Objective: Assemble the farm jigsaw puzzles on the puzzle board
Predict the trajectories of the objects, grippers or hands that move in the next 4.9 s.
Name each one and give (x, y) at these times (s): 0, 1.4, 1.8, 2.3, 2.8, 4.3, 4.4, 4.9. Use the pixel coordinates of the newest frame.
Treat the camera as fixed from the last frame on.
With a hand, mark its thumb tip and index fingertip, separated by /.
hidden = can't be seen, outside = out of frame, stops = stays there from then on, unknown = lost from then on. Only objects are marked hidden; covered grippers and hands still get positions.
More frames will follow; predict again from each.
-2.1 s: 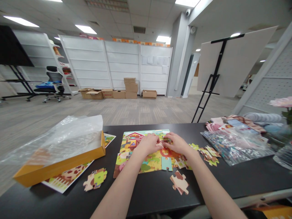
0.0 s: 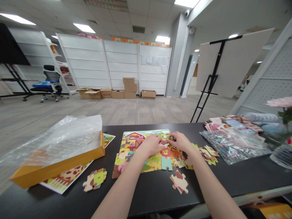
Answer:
left hand: (165, 147)/(161, 144) (157, 150)/(154, 141) (157, 151)/(154, 141) (158, 150)/(155, 140) (163, 150)/(161, 144) (171, 145)/(168, 145) (170, 145)/(167, 145) (174, 148)/(172, 147)
right hand: (168, 140)/(169, 139) (165, 144)/(166, 137) (165, 144)/(166, 138) (185, 141)/(186, 141) (178, 149)/(180, 145) (173, 143)/(170, 142) (174, 144)/(171, 141) (192, 170)/(188, 159)

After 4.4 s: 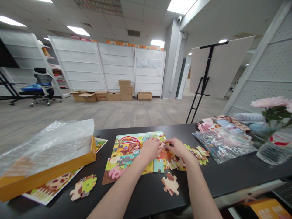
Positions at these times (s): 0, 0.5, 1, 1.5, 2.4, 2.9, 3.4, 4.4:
brown and cream cow puzzle piece: (181, 165) (181, 162) (182, 150) (189, 160) (180, 152) (173, 152) (167, 154) (166, 151)
white fence puzzle piece: (172, 164) (172, 164) (174, 166) (174, 167) (167, 166) (164, 172) stops
left hand: (163, 148)/(161, 147) (166, 150)/(165, 149) (171, 165)/(171, 163) (173, 178)/(172, 165) (163, 170)/(167, 161) (164, 158)/(169, 146) (167, 162)/(165, 155) (168, 157)/(164, 151)
right hand: (167, 145)/(165, 143) (185, 172)/(180, 160) (184, 149)/(183, 141) (187, 154)/(186, 154) (183, 152)/(182, 148) (176, 147)/(175, 145) (169, 148)/(168, 146) (171, 150)/(169, 148)

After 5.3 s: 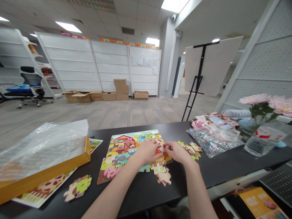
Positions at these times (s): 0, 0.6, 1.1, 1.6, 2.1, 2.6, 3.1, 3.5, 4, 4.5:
white fence puzzle piece: (158, 168) (158, 168) (158, 168) (158, 168) (158, 168) (158, 168) (158, 168) (158, 168) (156, 174) (156, 173)
fence corner puzzle piece: (196, 147) (196, 147) (194, 147) (192, 146) (187, 144) (172, 153) (171, 154) (170, 156) (167, 159) (167, 158)
left hand: (163, 154)/(159, 150) (163, 153)/(160, 149) (163, 154)/(160, 149) (163, 153)/(160, 149) (163, 153)/(159, 150) (162, 160)/(161, 156) (158, 167)/(158, 159) (159, 166)/(157, 160) (159, 172)/(155, 166) (166, 166)/(163, 159)
right hand: (166, 149)/(163, 148) (172, 148)/(170, 144) (196, 147)/(194, 149) (192, 150)/(192, 147) (187, 148)/(186, 139) (173, 154)/(170, 147) (171, 154)/(170, 149) (170, 153)/(171, 150) (167, 156)/(168, 155) (169, 155)/(169, 153)

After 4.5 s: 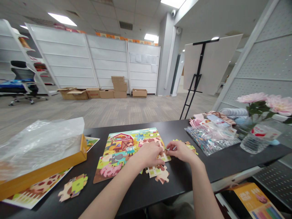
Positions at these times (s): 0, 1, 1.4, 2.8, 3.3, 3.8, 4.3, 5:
white fence puzzle piece: (153, 172) (153, 172) (153, 172) (153, 173) (146, 164) (149, 160) (151, 161) (153, 162)
green and cream puzzle piece: hidden (186, 147) (188, 147) (169, 145) (169, 146) (168, 148) (171, 149) (172, 150)
left hand: (164, 164)/(161, 157) (166, 162)/(161, 156) (162, 150)/(158, 155) (153, 180)/(149, 168) (142, 171)/(143, 160) (146, 167)/(146, 157) (153, 168)/(152, 158) (157, 168)/(155, 163)
right hand: (167, 153)/(167, 151) (184, 144)/(183, 145) (188, 151)/(190, 147) (168, 141)/(168, 140) (169, 142)/(168, 141) (167, 143)/(166, 142) (170, 144)/(170, 143) (172, 145)/(171, 145)

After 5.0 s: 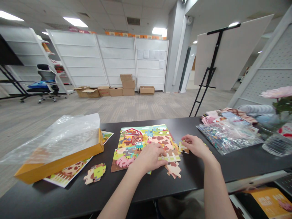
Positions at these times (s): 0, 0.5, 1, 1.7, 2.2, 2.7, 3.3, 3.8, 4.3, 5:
light blue sky puzzle piece: (149, 172) (149, 172) (149, 172) (149, 172) (149, 172) (149, 172) (148, 166) (147, 159) (145, 152) (153, 146)
left hand: (168, 163)/(166, 158) (169, 160)/(166, 155) (171, 158)/(167, 155) (157, 152)/(156, 145) (123, 169)/(128, 150) (124, 171)/(130, 153) (149, 174)/(153, 162) (149, 167)/(154, 153) (148, 158)/(153, 144) (151, 151)/(154, 139)
right hand: (183, 142)/(182, 141) (183, 142)/(182, 142) (185, 142)/(184, 142) (186, 142)/(184, 142) (185, 140)/(184, 139) (186, 141)/(185, 142) (185, 142)/(184, 142) (185, 143)/(185, 143) (177, 137)/(177, 140) (156, 149)/(160, 148)

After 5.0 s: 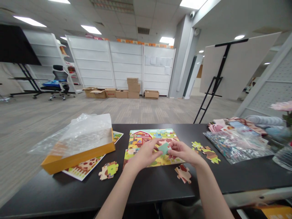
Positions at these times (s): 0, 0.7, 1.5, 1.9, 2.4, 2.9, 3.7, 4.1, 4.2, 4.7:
light blue sky puzzle piece: (164, 148) (163, 127) (162, 131) (162, 132) (162, 132) (162, 132) (167, 132) stops
left hand: (162, 153)/(164, 142) (149, 145)/(151, 141) (146, 144)/(149, 141) (149, 143)/(151, 142) (151, 143)/(153, 142) (150, 143)/(151, 143) (138, 150)/(137, 147) stops
right hand: (167, 152)/(170, 151) (166, 128)/(165, 124) (166, 131)/(164, 128) (165, 133)/(163, 133) (165, 133)/(163, 132) (167, 133)/(164, 134) (183, 133)/(182, 133) (200, 149)/(203, 149) (199, 150)/(201, 148) (196, 144)/(201, 144)

